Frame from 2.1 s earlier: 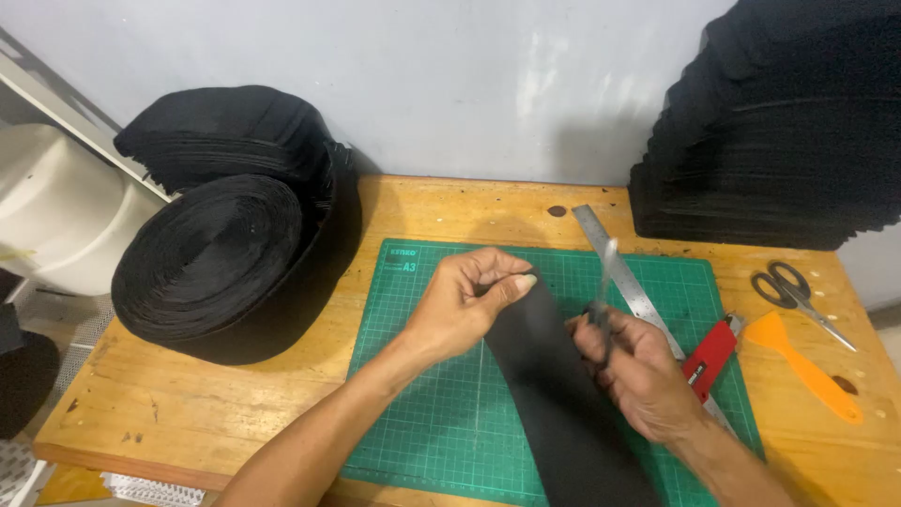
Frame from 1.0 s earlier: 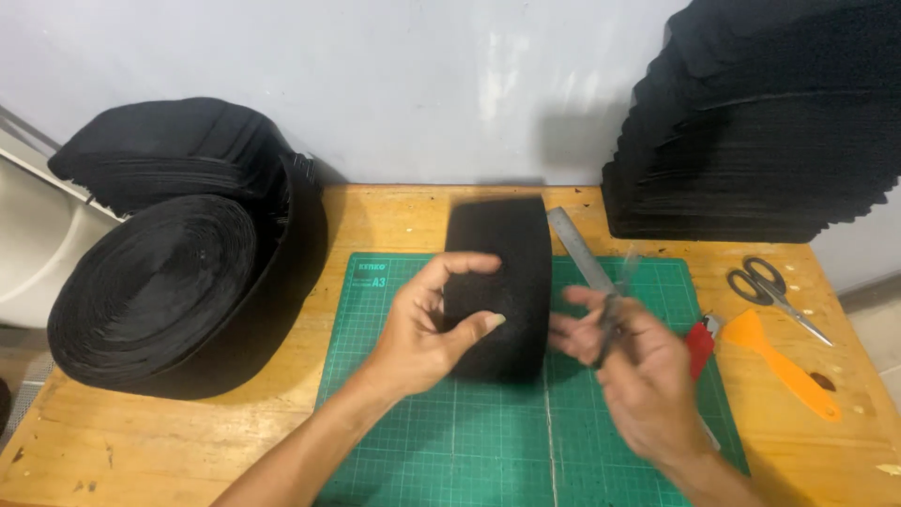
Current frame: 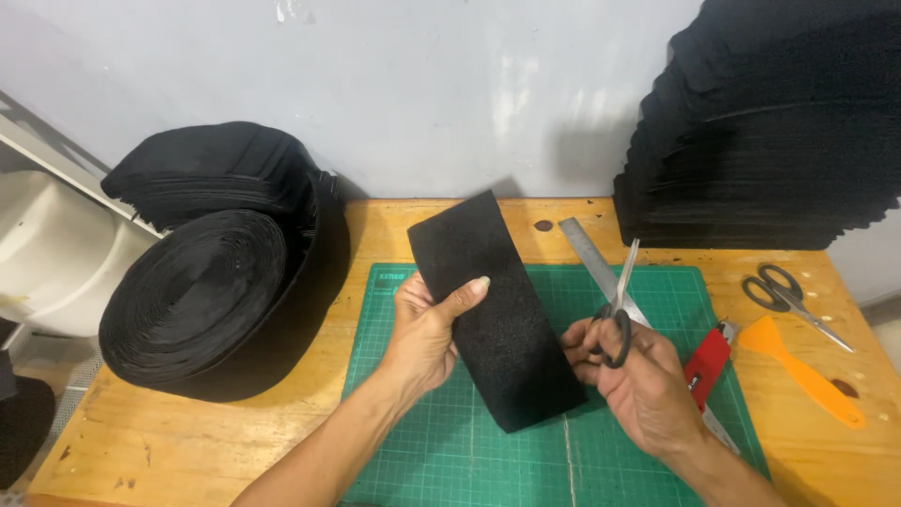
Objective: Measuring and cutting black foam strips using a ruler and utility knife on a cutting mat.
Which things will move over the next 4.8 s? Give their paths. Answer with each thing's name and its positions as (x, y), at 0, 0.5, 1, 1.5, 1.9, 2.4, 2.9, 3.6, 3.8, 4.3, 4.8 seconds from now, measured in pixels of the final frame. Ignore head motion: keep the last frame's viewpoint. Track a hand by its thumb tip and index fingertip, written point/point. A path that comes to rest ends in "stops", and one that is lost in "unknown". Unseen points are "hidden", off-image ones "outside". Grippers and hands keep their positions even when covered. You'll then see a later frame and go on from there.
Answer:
black foam strip: (497, 313) (486, 312) (487, 317) (515, 375) (520, 409) (512, 410) (512, 411) (514, 414) (510, 415) (505, 417) (504, 421)
small black-handled scissors: (618, 307) (661, 298) (641, 306) (568, 349) (590, 324) (542, 343) (535, 341) stops
left hand: (486, 285)/(474, 263) (483, 285)/(470, 262) (485, 288)/(474, 265) (503, 309)/(487, 287) (504, 313)/(492, 285) (503, 307)/(492, 288) (502, 307)/(496, 286) stops
right hand: (606, 328)/(590, 348) (665, 311)/(615, 330) (633, 323)/(605, 343) (554, 383)/(566, 354) (575, 348)/(555, 343) (544, 376)/(538, 391) (539, 382)/(533, 394) (544, 385)/(515, 381) (537, 381)/(514, 380) (537, 385)/(511, 378) (534, 383)/(516, 388)

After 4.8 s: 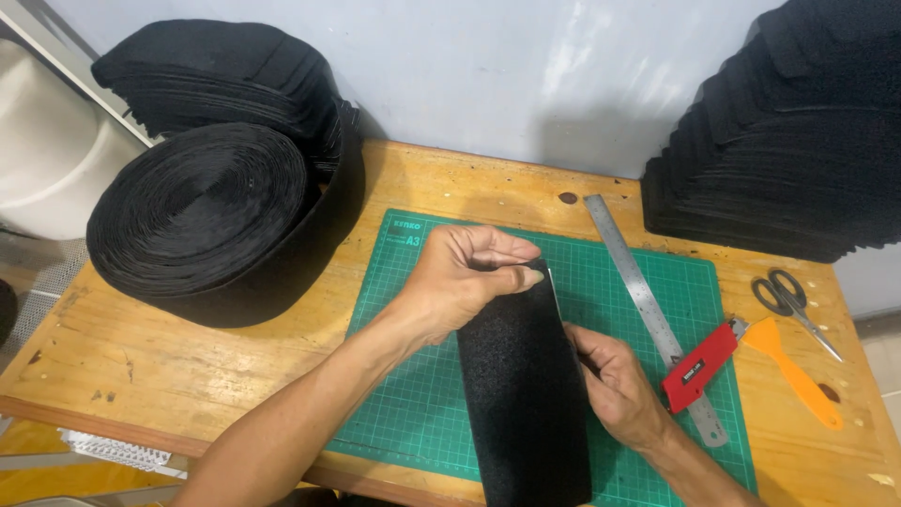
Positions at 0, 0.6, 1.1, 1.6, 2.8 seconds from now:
black foam strip: (522, 386) (520, 391) (520, 394) (521, 397) (546, 351)
left hand: (535, 279)/(534, 255) (537, 282)/(536, 262) (537, 281)/(536, 261) (539, 284)/(538, 263) (535, 273)/(521, 213)
right hand: (558, 353)/(533, 356) (557, 355)/(559, 377) (556, 354)/(562, 379) (558, 354)/(569, 377) (581, 330)/(609, 288)

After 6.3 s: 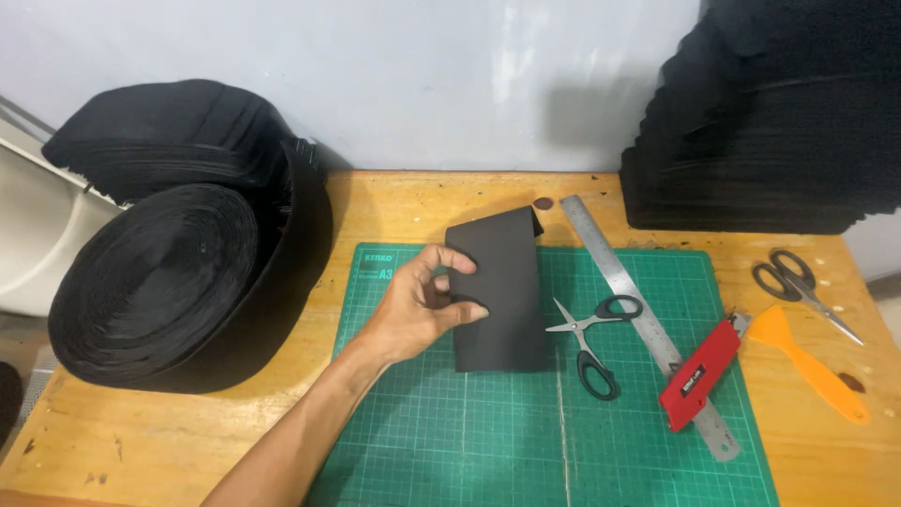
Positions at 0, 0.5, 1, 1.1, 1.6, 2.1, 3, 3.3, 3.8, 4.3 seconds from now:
black foam strip: (497, 292) (495, 264) (499, 291) (497, 296) (502, 313) (525, 325) (537, 329) stops
small black-handled scissors: (591, 334) (591, 334) (591, 334) (591, 334) (603, 316) (648, 314) (723, 299) stops
steel ruler: (642, 317) (642, 317) (642, 317) (642, 317) (642, 317) (642, 317) (642, 317) (615, 292) (629, 277) hidden
left hand: (475, 311)/(467, 269) (460, 281)/(450, 251) (476, 348)/(483, 272) (476, 352)/(481, 267) (479, 390)/(485, 284) (499, 399)/(504, 295) (509, 403)/(522, 302) (507, 405)/(520, 304) (506, 408)/(515, 307) (492, 396)/(509, 303)

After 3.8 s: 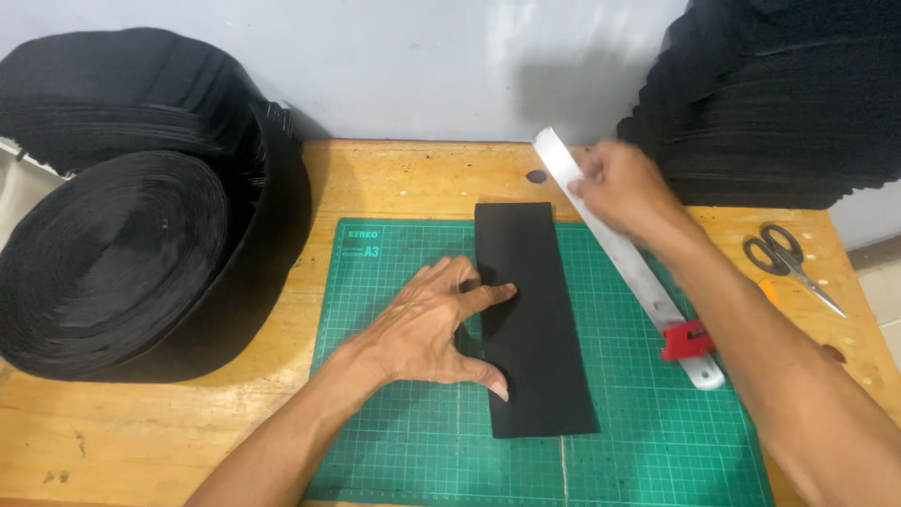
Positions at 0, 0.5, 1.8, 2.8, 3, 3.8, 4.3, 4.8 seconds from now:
black foam strip: (529, 318) (528, 320) (526, 319) (545, 305) (545, 301) (582, 287) (591, 287) (591, 287)
steel ruler: (628, 261) hidden (428, 257) (434, 262) (437, 267) (488, 342) (502, 356) (498, 343)
left hand: (503, 399)/(510, 292) (491, 388)/(504, 288) (429, 259)/(435, 263) (436, 264)/(443, 269) (438, 268)/(449, 267) (498, 353)/(520, 331) (494, 366)/(524, 349) (480, 346)/(517, 335)

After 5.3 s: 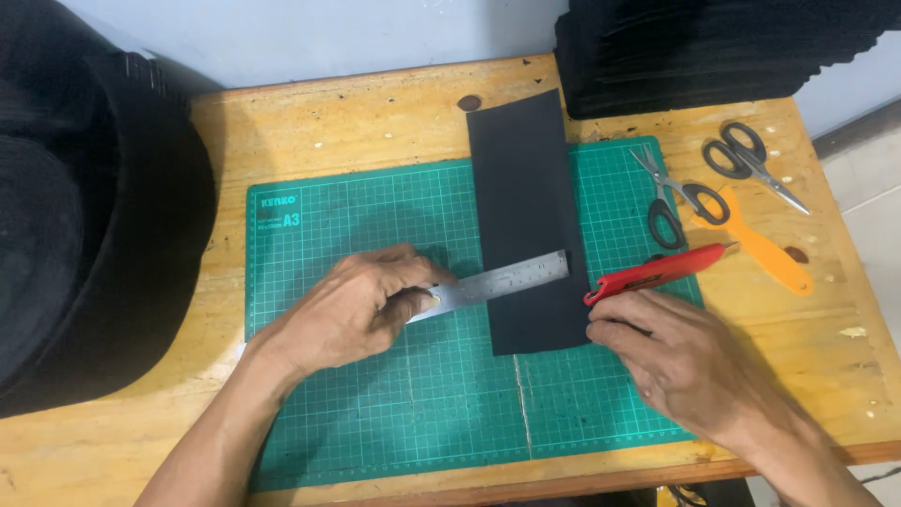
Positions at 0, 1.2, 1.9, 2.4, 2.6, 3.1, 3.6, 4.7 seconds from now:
black foam strip: (531, 223) (537, 355) (539, 359) (540, 350) stops
steel ruler: (420, 303) (394, 253) (406, 323) (415, 357) stops
left hand: (420, 302)/(453, 290) (418, 258)/(436, 225) (437, 337)/(456, 298) (447, 371)/(462, 333) (447, 370)/(463, 335) stops
right hand: (624, 345)/(591, 333) (535, 349)/(546, 314) (571, 342)/(578, 303) (580, 346)/(568, 303) (580, 346)/(567, 306) (591, 339)/(565, 311) (591, 337)/(566, 307) (575, 368)/(563, 300)

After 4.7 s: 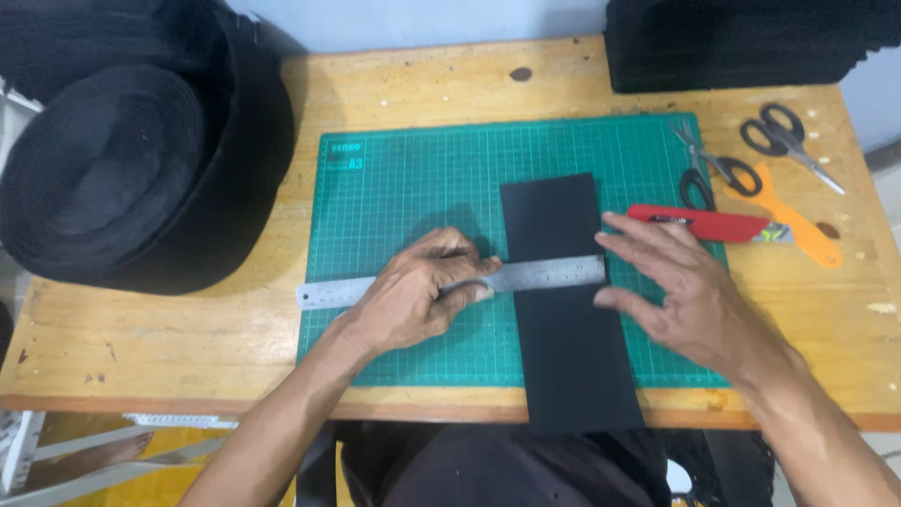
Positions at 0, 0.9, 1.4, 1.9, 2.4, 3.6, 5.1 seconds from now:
steel ruler: (455, 282) (446, 176) (445, 178) (444, 179) (444, 180) (444, 195) (447, 192)
left hand: (482, 292)/(501, 266) (473, 183)/(486, 159) (473, 185)/(486, 162) (473, 188)/(486, 163) (475, 187)/(487, 165) (473, 203)/(486, 186) (476, 197)/(482, 189)
right hand: (600, 301)/(594, 238) (589, 307)/(594, 228) (591, 311)/(594, 232) (591, 309)/(594, 234) (590, 308)/(595, 236) (552, 256)/(571, 191) (552, 257)/(573, 200)

